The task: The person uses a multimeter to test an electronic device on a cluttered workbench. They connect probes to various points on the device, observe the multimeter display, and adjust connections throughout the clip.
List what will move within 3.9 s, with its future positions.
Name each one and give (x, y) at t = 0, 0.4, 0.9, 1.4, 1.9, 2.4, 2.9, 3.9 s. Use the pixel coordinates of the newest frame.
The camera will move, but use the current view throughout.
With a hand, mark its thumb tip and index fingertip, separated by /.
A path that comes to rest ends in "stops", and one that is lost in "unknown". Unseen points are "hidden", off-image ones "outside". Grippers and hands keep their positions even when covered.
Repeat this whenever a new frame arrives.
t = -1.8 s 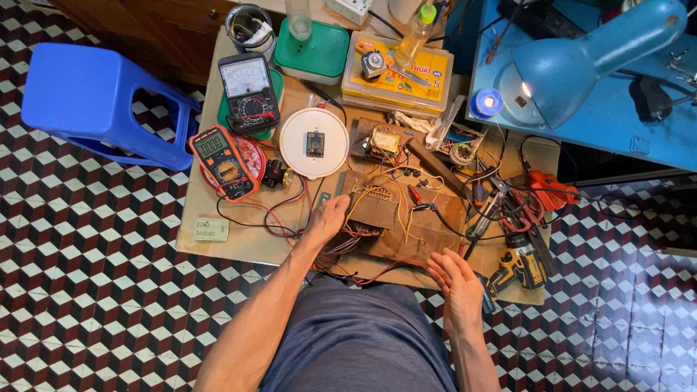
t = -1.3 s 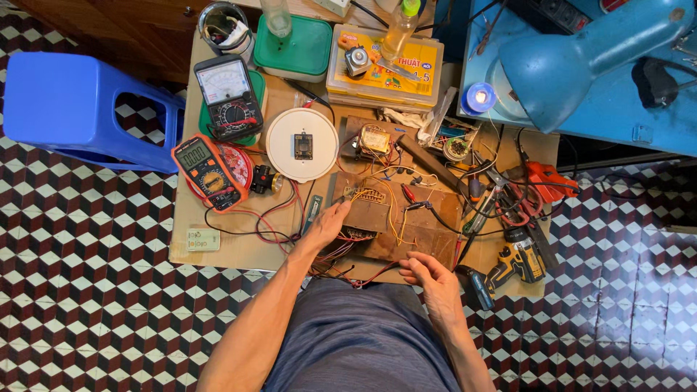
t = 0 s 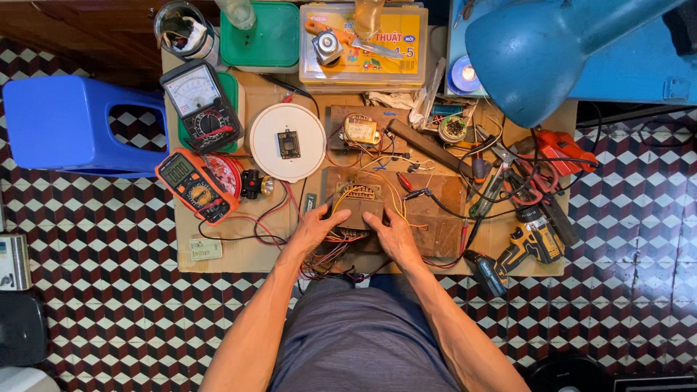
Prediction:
short yellow transformer wire: (338, 201) (338, 201) (336, 206) (331, 215) (326, 203) (342, 205) (333, 188) (333, 188)
long yellow transformer wire: (394, 198) (394, 198) (394, 198) (394, 198) (394, 198) (394, 198) (418, 163) (395, 182)
left hand: (347, 214)/(342, 210) (341, 211)/(332, 216) (332, 226)/(333, 224) (335, 240)/(330, 236) (307, 216)/(301, 212) (342, 229)/(340, 213) (340, 173)/(340, 164) (349, 161)/(349, 157)
right hand: (368, 215)/(374, 208) (385, 224)/(388, 214) (391, 264)/(389, 256) (374, 272)/(372, 265) (376, 274)/(373, 267) (381, 252)/(397, 230) (452, 179)/(455, 160) (449, 197)/(441, 196)

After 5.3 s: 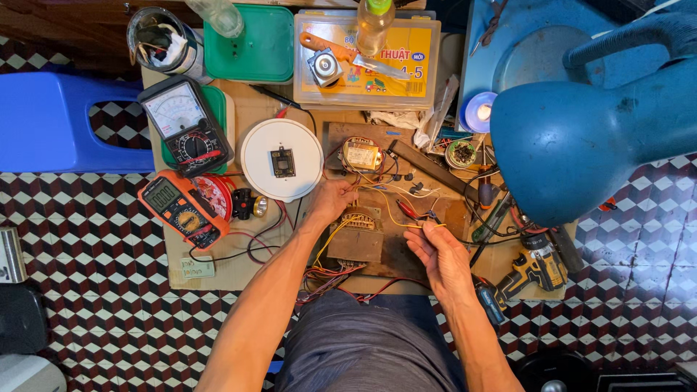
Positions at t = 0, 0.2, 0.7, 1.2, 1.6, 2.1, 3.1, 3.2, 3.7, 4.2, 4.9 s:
large brown transformer: (356, 238) (356, 238) (356, 238) (356, 238) (356, 238) (363, 236) (363, 264) stops
long yellow transformer wire: (388, 207) (388, 206) (395, 205) (409, 198) (416, 211) (373, 295) stops
test lead with red and black alligator clips: (415, 213) (415, 213) (415, 213) (415, 213) (415, 213) (415, 213) (416, 199) (417, 197) (433, 232) (429, 251) (434, 261)
left hand: (357, 195)/(352, 193) (357, 196)/(352, 193) (358, 195)/(354, 190) (358, 194)/(355, 193) (353, 189)/(352, 183) (359, 246)/(343, 226) (301, 344)/(272, 316) (323, 357)/(294, 326) (446, 292)/(433, 269) (430, 274)/(432, 267) (442, 302)/(444, 293)
right hand: (430, 226)/(422, 226) (432, 224)/(422, 225) (438, 224)/(428, 220) (464, 228)/(448, 222) (478, 247)/(465, 241) (435, 274)/(426, 264) (456, 230)/(458, 219) (450, 225)/(456, 213) (475, 269)/(470, 257) (469, 307)/(468, 298) (456, 300)/(440, 289)

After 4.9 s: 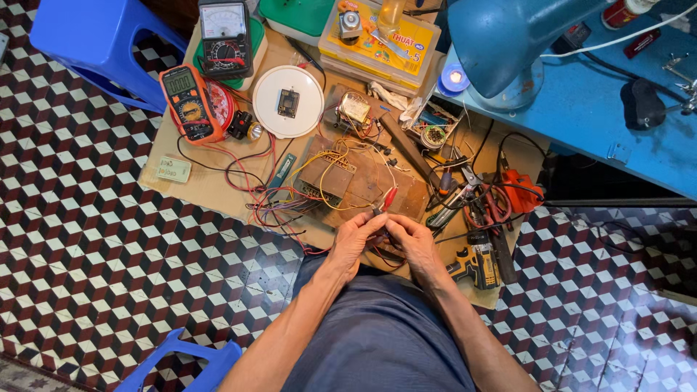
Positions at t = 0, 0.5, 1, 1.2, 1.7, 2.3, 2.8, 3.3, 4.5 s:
long yellow transformer wire: (326, 200) (326, 200) (326, 200) (326, 200) (345, 197) (350, 196) (360, 192) (363, 194) (366, 200)
test lead with red and black alligator clips: (384, 208) (385, 213) (384, 216) (385, 218) (385, 225) (404, 230) (403, 226) (407, 230) (417, 234)
thin white wire: (390, 173) (390, 173) (390, 173) (390, 173) (390, 173) (392, 190) (394, 190) (395, 191) (400, 192)
left hand: (379, 218)/(384, 218) (374, 219)/(379, 223) (378, 223)/(381, 224) (381, 225)/(387, 231) (386, 239)/(390, 237) (394, 242)/(401, 234) (398, 240)/(400, 226) (397, 242)/(396, 238) (415, 247)/(414, 244)
right hand: (391, 224)/(382, 219) (392, 223)/(386, 223) (392, 227)/(388, 229) (394, 231)/(390, 232) (393, 221)/(384, 223) (419, 225)/(408, 225) (407, 226)/(404, 223) (416, 228)/(411, 223) (427, 243)/(420, 237)

